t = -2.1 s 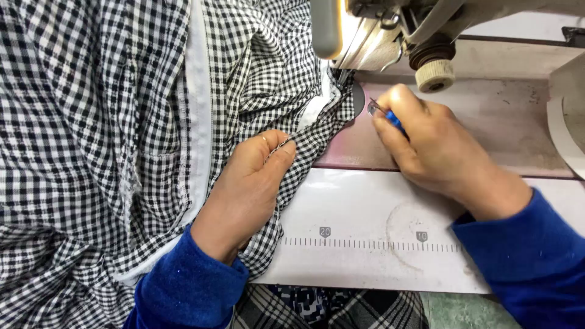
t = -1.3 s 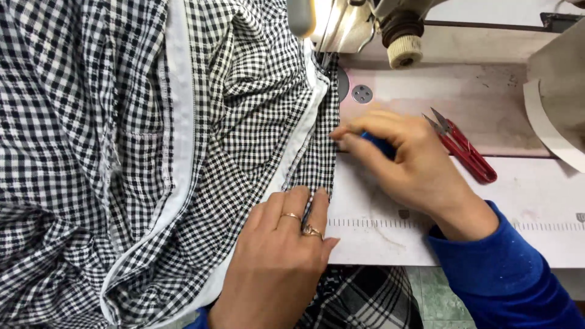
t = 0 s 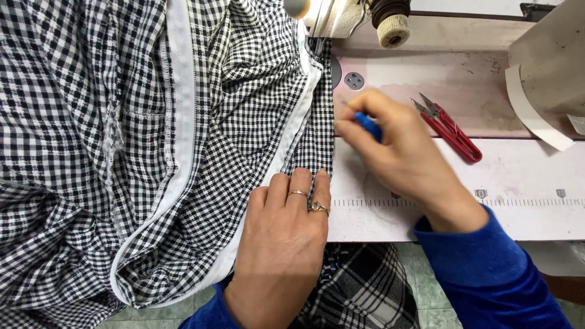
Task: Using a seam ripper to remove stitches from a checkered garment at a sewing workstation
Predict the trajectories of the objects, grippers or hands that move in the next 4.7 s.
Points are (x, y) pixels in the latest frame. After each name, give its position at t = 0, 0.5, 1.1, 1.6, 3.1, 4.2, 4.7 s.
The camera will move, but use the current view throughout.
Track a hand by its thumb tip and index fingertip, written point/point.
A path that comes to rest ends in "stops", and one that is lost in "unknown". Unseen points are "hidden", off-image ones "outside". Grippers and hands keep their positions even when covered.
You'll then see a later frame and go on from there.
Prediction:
black and white checkered garment: (151, 130) (151, 132) (152, 129) (156, 134) (127, 136) stops
blue seam ripper: (366, 123) (372, 125) (350, 133) (363, 148) (344, 148) (317, 164) (316, 164)
left hand: (318, 212)/(322, 172) (316, 212)/(321, 171) (316, 210)/(318, 175) (302, 222)/(301, 222) (256, 142)/(259, 159) stops
right hand: (338, 124)/(347, 128) (347, 129)/(356, 139) (327, 139)/(333, 151) (339, 158)/(358, 160) (310, 133)/(294, 144) (282, 158)/(297, 158) (281, 159)/(295, 159)

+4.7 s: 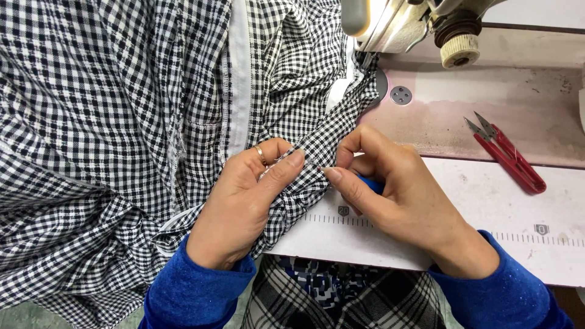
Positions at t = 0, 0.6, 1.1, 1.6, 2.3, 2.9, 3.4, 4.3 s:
left hand: (301, 156)/(302, 174) (303, 156)/(302, 175) (303, 158)/(304, 175) (304, 157)/(302, 177) (305, 162)/(298, 175) (314, 165)/(302, 174) (304, 163)/(301, 174) (304, 164)/(300, 174)

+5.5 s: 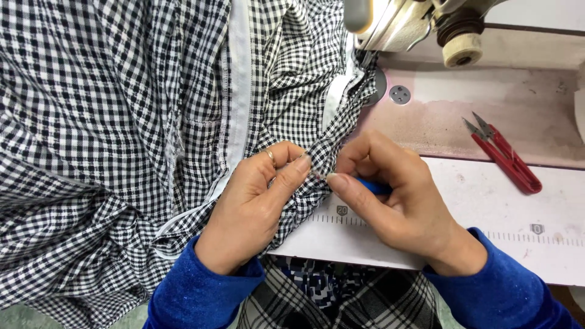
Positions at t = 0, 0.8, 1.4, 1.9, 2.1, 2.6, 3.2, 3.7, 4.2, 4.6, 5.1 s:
black and white checkered garment: (181, 140) (185, 134) (186, 131) (184, 132) (185, 134) (188, 134) stops
blue seam ripper: (367, 186) (356, 184) (380, 154) (387, 166) (376, 174) stops
left hand: (308, 159)/(308, 180) (296, 153)/(301, 175) (315, 147)/(316, 165) (303, 144)/(301, 170) (305, 144)/(305, 170) (305, 145)/(304, 174) (304, 146)/(302, 173) (306, 147)/(305, 172) (306, 147)/(305, 172) (309, 147)/(311, 170) (311, 149)/(308, 173)
right hand: (333, 178)/(344, 180) (326, 194)/(331, 185) (349, 143)/(325, 126) (351, 151)/(330, 139) (338, 163)/(325, 143) (339, 165)/(326, 144) (336, 164)/(324, 144) (337, 165)/(324, 145) stops

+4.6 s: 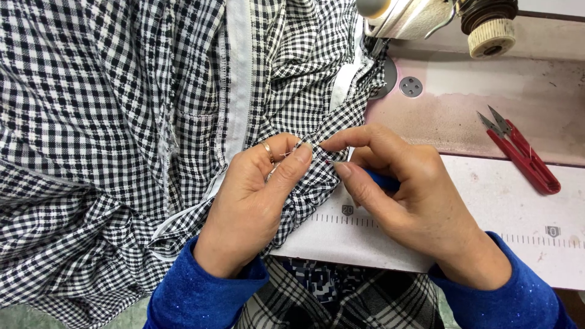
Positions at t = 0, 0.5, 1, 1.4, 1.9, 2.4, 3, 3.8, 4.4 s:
black and white checkered garment: (182, 133) (182, 134) (183, 134) (177, 133) (176, 132) (165, 136) (163, 138) (170, 140) (175, 140)
blue seam ripper: (377, 179) (376, 179) (374, 179) (402, 149) (362, 156) (519, 100) (364, 206) (358, 205) (368, 211)
left hand: (309, 149)/(311, 173) (311, 151)/(308, 176) (313, 151)/(312, 177) (308, 151)/(300, 182) (307, 149)/(289, 187) (296, 148)/(277, 187) (297, 149)/(279, 189) (299, 151)/(279, 189) (304, 165)/(278, 189)
right hand: (338, 168)/(327, 148) (338, 168)/(328, 150) (335, 169)/(327, 153) (372, 141)/(364, 134) (346, 158)/(343, 157) (487, 89)/(493, 101) (333, 198)/(329, 186) (327, 197)/(330, 187) (331, 190)/(335, 189)

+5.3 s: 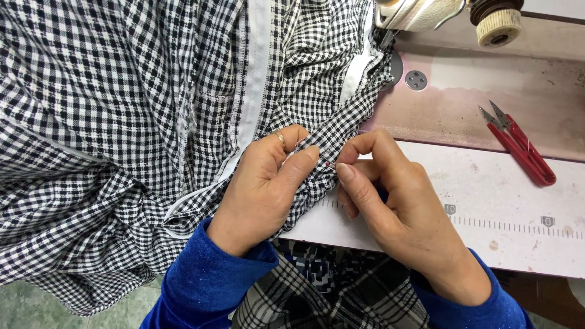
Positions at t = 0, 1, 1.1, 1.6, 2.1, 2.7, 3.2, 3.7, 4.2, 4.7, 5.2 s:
black and white checkered garment: (197, 117) (197, 116) (197, 116) (197, 116) (195, 116) (195, 116) (190, 118) (181, 120) (186, 122) (189, 121) (193, 116)
blue seam ripper: (376, 188) (375, 188) (374, 188) (374, 188) (373, 188) (371, 187) (373, 199) (401, 178) (395, 181) (389, 183) (407, 180)
left hand: (315, 146)/(295, 170) (314, 145)/(288, 168) (314, 144)/(289, 168) (314, 147)/(287, 169) (312, 146)/(286, 169) (311, 145)/(288, 168) (312, 152)/(292, 173) (310, 158)/(298, 184) (311, 184)/(314, 195) (317, 185)/(331, 181) (324, 192)/(321, 191)
right hand: (342, 169)/(345, 172) (338, 169)/(344, 173) (337, 170)/(343, 171) (337, 169)/(343, 173) (336, 170)/(342, 174) (335, 167)/(343, 173) (335, 181)/(342, 183) (352, 169)/(348, 149) (347, 181)/(355, 186) (341, 179)/(351, 183) (370, 172)/(377, 177)

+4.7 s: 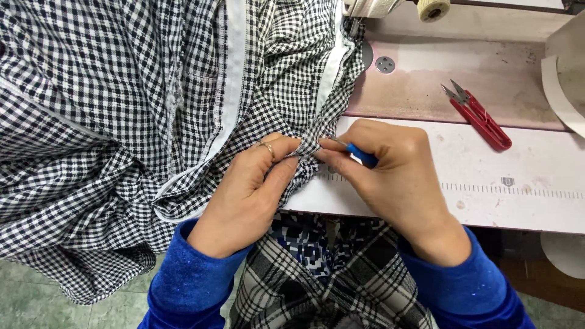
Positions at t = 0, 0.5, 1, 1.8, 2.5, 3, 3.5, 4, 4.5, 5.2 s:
black and white checkered garment: (180, 105) (183, 101) (182, 97) (193, 93) (199, 95) (206, 96) stops
blue seam ripper: (358, 154) (372, 148) (370, 183) (413, 151) (445, 127) stops
left hand: (297, 160)/(310, 157) (302, 165)/(301, 167) (286, 167)/(286, 166) (342, 205)/(352, 177) (328, 220)/(319, 228) (338, 203)/(326, 217) (341, 211)/(341, 185) (341, 212)/(342, 189) (339, 210)/(333, 208) (340, 210)/(334, 211)
right hand: (317, 154)/(326, 156) (341, 144)/(347, 148) (342, 181)/(344, 184) (411, 148)/(395, 122) (375, 157)/(347, 144) (372, 178)/(344, 179) (343, 157)/(352, 157) (384, 149)/(396, 159) (380, 163)/(386, 169) (376, 176)/(380, 183)

